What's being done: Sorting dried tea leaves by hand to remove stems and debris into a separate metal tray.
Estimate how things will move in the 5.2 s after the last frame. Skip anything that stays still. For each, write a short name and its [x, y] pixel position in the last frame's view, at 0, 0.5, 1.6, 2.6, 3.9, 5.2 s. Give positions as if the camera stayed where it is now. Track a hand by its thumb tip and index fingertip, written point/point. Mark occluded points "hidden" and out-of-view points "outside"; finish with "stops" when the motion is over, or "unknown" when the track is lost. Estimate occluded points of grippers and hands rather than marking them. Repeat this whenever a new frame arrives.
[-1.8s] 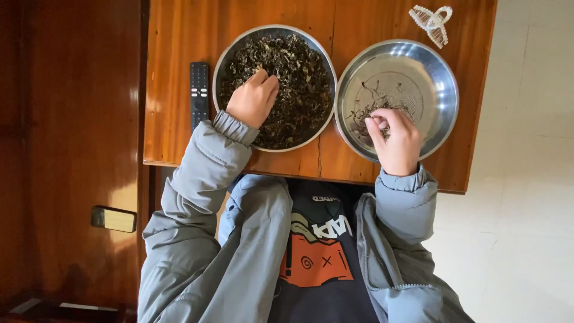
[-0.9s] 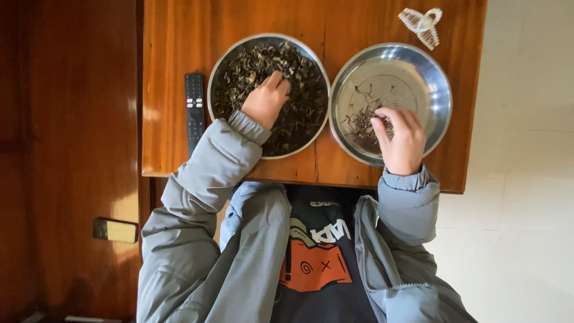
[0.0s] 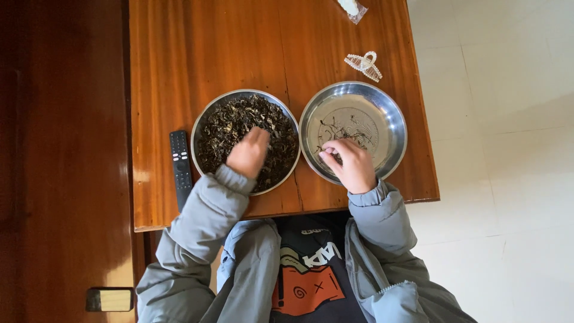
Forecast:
left hand: [266, 142]/[267, 139] [305, 162]/[305, 154] [251, 137]/[255, 130] [312, 159]/[314, 159] [252, 124]/[254, 123] [257, 144]/[255, 142]
right hand: [324, 151]/[324, 148] [310, 161]/[311, 158] [331, 148]/[331, 144] [313, 158]/[313, 156] [336, 148]/[338, 145] [314, 154]/[315, 150]

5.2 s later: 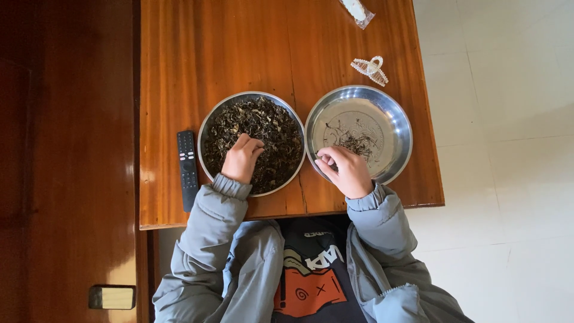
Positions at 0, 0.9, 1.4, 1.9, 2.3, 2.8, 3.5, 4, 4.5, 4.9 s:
dried tea leaf with stem: [263, 148] [346, 151] [342, 144] [337, 142] [343, 149] hidden hidden hidden hidden hidden
dried tea leaf with stem: hidden hidden hidden hidden hidden hidden hidden [284, 146] [321, 150] [321, 152]
left hand: [263, 148]/[261, 146] [338, 152]/[340, 152] [338, 145]/[341, 142] [331, 141]/[332, 138] [337, 148]/[343, 147] [232, 140]/[232, 139] [233, 145]/[227, 143] [286, 147]/[280, 147] [322, 157]/[319, 156] [317, 158]/[316, 159]
right hand: [320, 159]/[320, 155] [347, 152]/[346, 150] [362, 146]/[360, 145] [354, 146]/[356, 143] [341, 149]/[344, 151] [351, 146]/[358, 149] [343, 151]/[347, 150] [320, 158]/[321, 157] stops

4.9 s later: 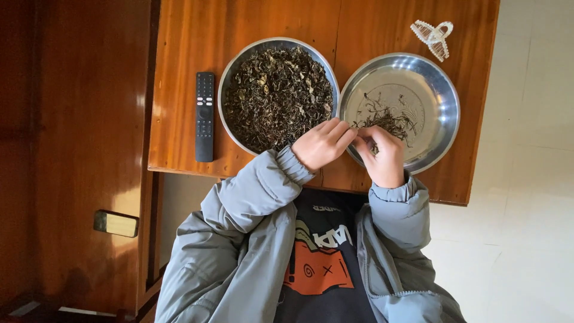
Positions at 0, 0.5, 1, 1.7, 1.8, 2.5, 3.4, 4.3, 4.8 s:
dried tea leaf with stem: [357, 129] [391, 129] hidden hidden hidden hidden hidden hidden hidden
left hand: [351, 135]/[349, 135] [290, 103]/[285, 102] [285, 86]/[284, 80] [284, 88]/[280, 87] [282, 87]/[280, 88] [286, 71]/[291, 66] [344, 132]/[347, 133] [258, 130]/[259, 122] [267, 129]/[263, 127]
right hand: [358, 134]/[356, 134] [396, 129]/[397, 125] [387, 131]/[391, 128] [372, 130]/[375, 127] [372, 130]/[374, 127] [372, 133]/[374, 130] [354, 136]/[355, 133] [372, 130]/[374, 124] [364, 134]/[366, 128]

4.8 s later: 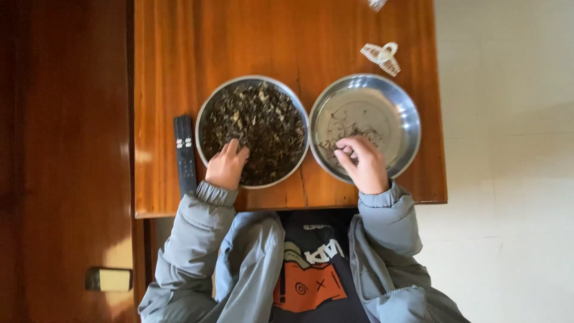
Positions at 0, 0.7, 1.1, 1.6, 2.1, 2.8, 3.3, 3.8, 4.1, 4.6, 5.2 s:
dried tea leaf with stem: hidden hidden hidden hidden hidden [256, 152] [278, 154] stops
left hand: [248, 159]/[243, 157] [244, 154]/[245, 153] [242, 158]/[241, 158] [246, 161]/[242, 155] [242, 156]/[241, 154] [252, 152]/[255, 150] [272, 155]/[276, 154] [276, 157]/[281, 156] stops
right hand: [336, 150]/[338, 144] [336, 153]/[335, 148] [334, 153]/[334, 149] [336, 154]/[335, 149] [334, 154]/[332, 149] [328, 154]/[326, 149] [280, 157]/[282, 150] [282, 156]/[282, 155] stops

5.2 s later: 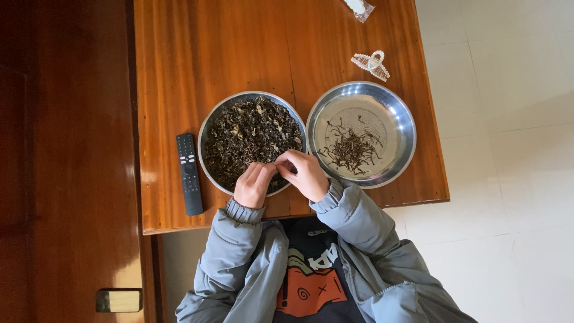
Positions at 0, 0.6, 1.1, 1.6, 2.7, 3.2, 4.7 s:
left hand: [274, 166]/[274, 166] [273, 167]/[274, 168] [278, 172]/[279, 171] [276, 168]/[275, 169] [252, 164]/[245, 157] [255, 158]/[247, 158] [247, 137]/[247, 119]
right hand: [278, 164]/[276, 162] [279, 165]/[276, 163] [280, 166]/[277, 163] [279, 166]/[277, 165] [369, 142]/[369, 142] [354, 144]/[356, 143] [337, 148]/[339, 146]

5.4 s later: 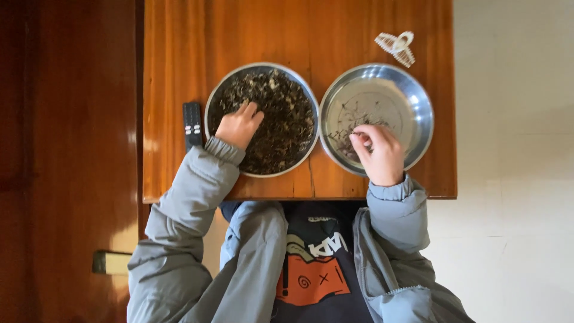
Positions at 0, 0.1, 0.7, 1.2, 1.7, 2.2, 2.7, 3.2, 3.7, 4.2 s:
dried tea leaf with stem: hidden hidden hidden hidden [260, 123] [282, 130] [343, 134] [359, 132] [378, 126] hidden
left hand: [257, 117]/[257, 119] [255, 118]/[258, 118] [253, 123]/[257, 117] [256, 125]/[259, 122] [260, 125]/[261, 124] [284, 131]/[284, 132] [336, 138]/[340, 138] [355, 135]/[356, 134] [289, 130]/[276, 118] [266, 134]/[260, 131]
right hand: [353, 135]/[356, 131] [353, 134]/[355, 130] [350, 136]/[352, 133] [333, 140]/[335, 135] [330, 141]/[332, 137] [326, 141]/[326, 136] [338, 139]/[339, 139] [361, 135]/[362, 133] [376, 130]/[381, 123] [360, 133]/[363, 129]

